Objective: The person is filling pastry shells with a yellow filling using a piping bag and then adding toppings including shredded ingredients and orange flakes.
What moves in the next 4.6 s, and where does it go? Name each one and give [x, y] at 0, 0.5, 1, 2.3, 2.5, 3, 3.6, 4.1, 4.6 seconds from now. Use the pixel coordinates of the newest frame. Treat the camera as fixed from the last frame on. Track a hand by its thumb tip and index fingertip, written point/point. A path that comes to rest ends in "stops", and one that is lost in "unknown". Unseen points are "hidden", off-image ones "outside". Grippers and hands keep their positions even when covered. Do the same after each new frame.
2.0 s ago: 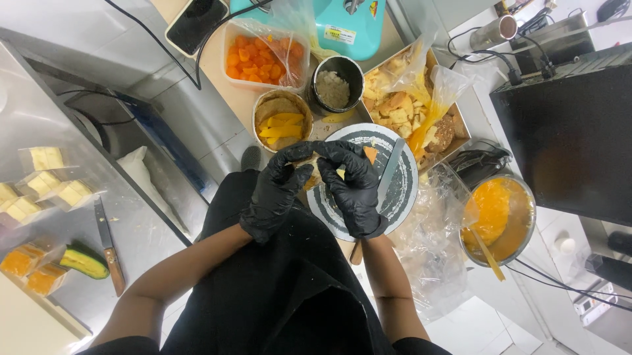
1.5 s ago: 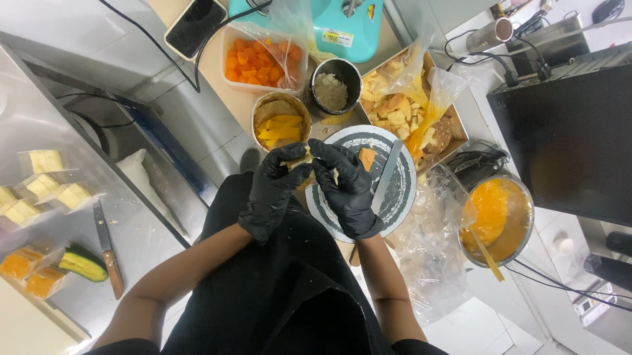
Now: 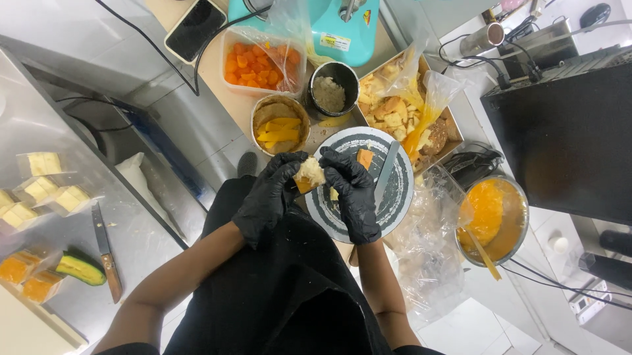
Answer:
small cake cube with orange top in clear wrap: [309, 174] [314, 187] [355, 198] [388, 194] [354, 176] [337, 174] [328, 173] [347, 179] [355, 186]
black canister of orange floss: hidden outside outside [388, 181] [399, 176] stops
clump of orange floss: hidden hidden hidden hidden hidden hidden [369, 180] [386, 185] [380, 189]
left hand: [293, 167]/[302, 158] [303, 171]/[313, 164] outside [336, 204]/[364, 163] [355, 207]/[365, 148] [340, 197]/[344, 147] [330, 195]/[336, 154] [340, 202]/[356, 160] [348, 207]/[369, 164]
right hand: [328, 171]/[326, 155] [313, 205]/[321, 167] [342, 215]/[363, 186] [370, 209]/[397, 176] [342, 198]/[369, 153] [365, 186]/[366, 165] [380, 188]/[378, 171] [398, 188]/[398, 171] [383, 201]/[384, 179]

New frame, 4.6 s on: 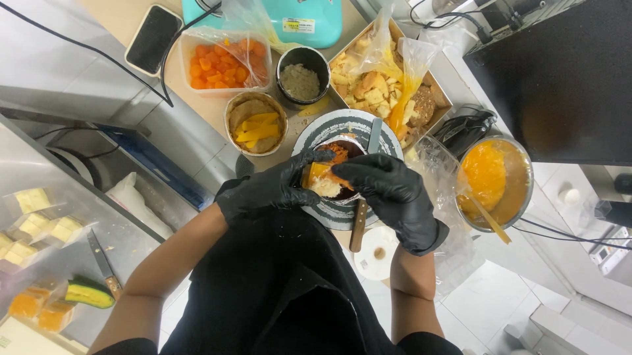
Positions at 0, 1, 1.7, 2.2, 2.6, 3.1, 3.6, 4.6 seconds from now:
small cake cube with orange top in clear wrap: [322, 179] [327, 187] [330, 185] [329, 187] [328, 187] [326, 184] [332, 175] [322, 159]
clump of orange floss: [339, 179] [328, 183] [334, 182] [333, 180] [333, 179] [332, 178] [326, 166] [318, 156]
left hand: [319, 203]/[333, 154] [321, 193]/[331, 164] [322, 190]/[334, 163] [330, 190]/[336, 167] [329, 186]/[335, 168] [323, 181]/[332, 163] [323, 170]/[334, 152] [317, 173]/[312, 142]
right hand: [347, 191]/[339, 169] [341, 189]/[339, 167] [358, 176]/[354, 151] [343, 187]/[345, 167] [339, 182]/[337, 161] [348, 181]/[352, 160] [335, 193]/[340, 165] [321, 198]/[348, 165]

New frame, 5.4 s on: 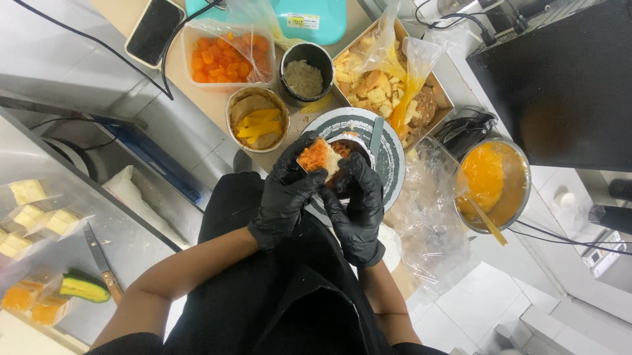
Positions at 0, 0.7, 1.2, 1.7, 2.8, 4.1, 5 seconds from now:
small cake cube with orange top in clear wrap: [319, 159] [332, 168] [334, 196] [302, 192] [123, 255] [137, 234] [137, 234]
small cake cube with orange top in clear wrap: [48, 310] [48, 310] [48, 310] [48, 310] [48, 310] [183, 143] [333, 133]
clump of orange floss: [314, 157] [327, 168] [331, 200] [299, 186] [117, 253] [134, 235] [134, 235]
left hand: [320, 178]/[312, 143] [325, 191]/[325, 147] [326, 193]/[334, 170] [307, 197]/[308, 163] [126, 251]/[121, 245] [206, 151]/[165, 131] [333, 157]/[330, 111]
right hand: [322, 193]/[351, 164] [351, 191]/[357, 149] [342, 192]/[340, 172] [314, 184]/[306, 169] [200, 209]/[183, 199] [358, 133]/[356, 123] [386, 142]/[390, 126]

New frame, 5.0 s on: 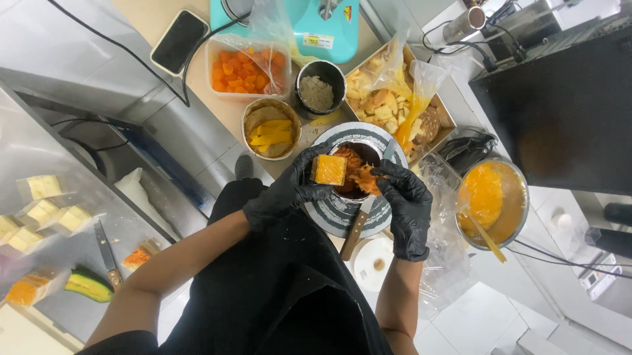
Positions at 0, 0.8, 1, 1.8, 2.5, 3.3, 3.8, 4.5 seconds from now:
small cake cube with orange top in clear wrap: [330, 170] [328, 168] [327, 168] [343, 183] [339, 180] [329, 176] stops
clump of orange floss: [366, 179] [366, 169] [363, 172] [346, 182] [342, 181] [332, 173] stops
left hand: [328, 193]/[328, 149] [321, 184]/[324, 149] [321, 182]/[324, 152] [336, 191]/[342, 167] [323, 180]/[326, 167] [320, 172]/[316, 163] [323, 176]/[317, 162] [324, 187]/[319, 167]
right hand: [380, 181]/[384, 166] [371, 179]/[376, 166] [372, 179]/[378, 167] [359, 189]/[366, 171] [356, 192]/[374, 165] [342, 193]/[355, 169] [342, 191]/[362, 165] [348, 185]/[367, 158]

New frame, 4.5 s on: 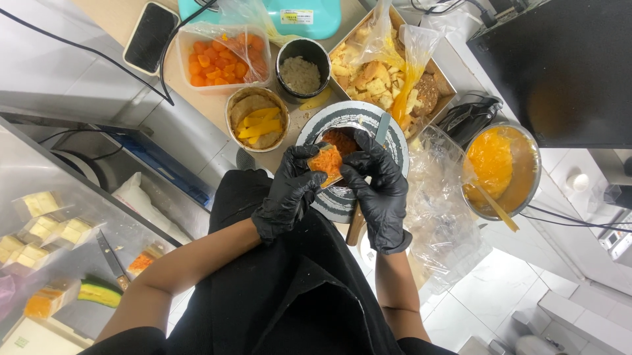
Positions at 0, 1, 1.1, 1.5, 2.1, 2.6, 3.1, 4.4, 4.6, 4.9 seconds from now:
small cake cube with orange top in clear wrap: [326, 164] [325, 175] [325, 177] [307, 170] [268, 138] [257, 126] [284, 97] [285, 121] [280, 118] [278, 114]
clump of orange floss: [327, 161] [329, 176] [329, 178] [311, 167] [269, 134] [258, 123] [283, 95] [284, 113] [276, 110] [271, 108]
clump of pale shredded floss: hidden hidden hidden hidden hidden [303, 77] [302, 84] [291, 131] [289, 124] [286, 117]
left hand: [320, 175]/[313, 155] [319, 174]/[313, 161] [320, 177]/[314, 163] [299, 169]/[296, 156] [257, 156]/[248, 130] [253, 142]/[246, 114] [283, 115]/[275, 86] [288, 141]/[277, 105] [279, 135]/[268, 103] [277, 129]/[267, 101]
right hand: [343, 171]/[359, 140] [340, 168]/[346, 137] [334, 168]/[341, 135] [326, 140]/[320, 118] [303, 92]/[301, 87] [306, 73]/[302, 58] [313, 76]/[305, 71] [308, 137]/[306, 120] [318, 128]/[318, 111] [337, 75]/[336, 61]

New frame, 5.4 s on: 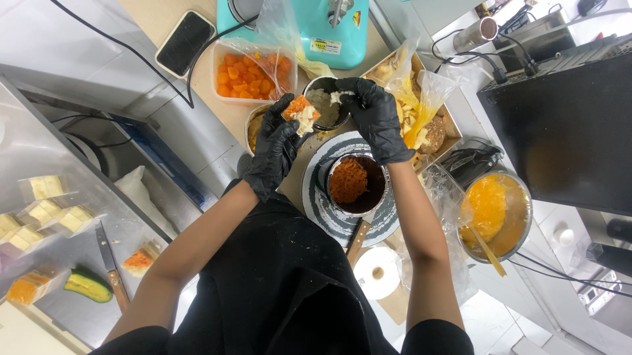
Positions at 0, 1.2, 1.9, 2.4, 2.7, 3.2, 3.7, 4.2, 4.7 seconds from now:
small cake cube with orange top in clear wrap: [301, 113] [304, 108] [302, 110] [305, 113] [315, 118] [313, 123] [318, 129] [325, 146] [334, 152]
clump of orange floss: [298, 106] [300, 102] [300, 104] [302, 107] [313, 112] [310, 117] [316, 129] [327, 137] [339, 146]
clump of pale shredded floss: [306, 119] [309, 110] [304, 112] [307, 116] [316, 126] [317, 128] [324, 137] hidden hidden
left hand: [295, 124]/[289, 97] [305, 116]/[296, 95] [306, 121]/[295, 99] [309, 129]/[297, 103] [322, 140]/[311, 105] [317, 137]/[307, 109] [327, 150]/[315, 119] [331, 163]/[328, 128] [333, 170]/[329, 133]
right hand: [347, 99]/[341, 84] [357, 91]/[356, 78] [354, 97]/[356, 85] [343, 112]/[343, 96] [331, 131]/[327, 115] [336, 142]/[330, 119] [333, 143]/[339, 119] [329, 159]/[330, 131] [325, 154]/[330, 112]

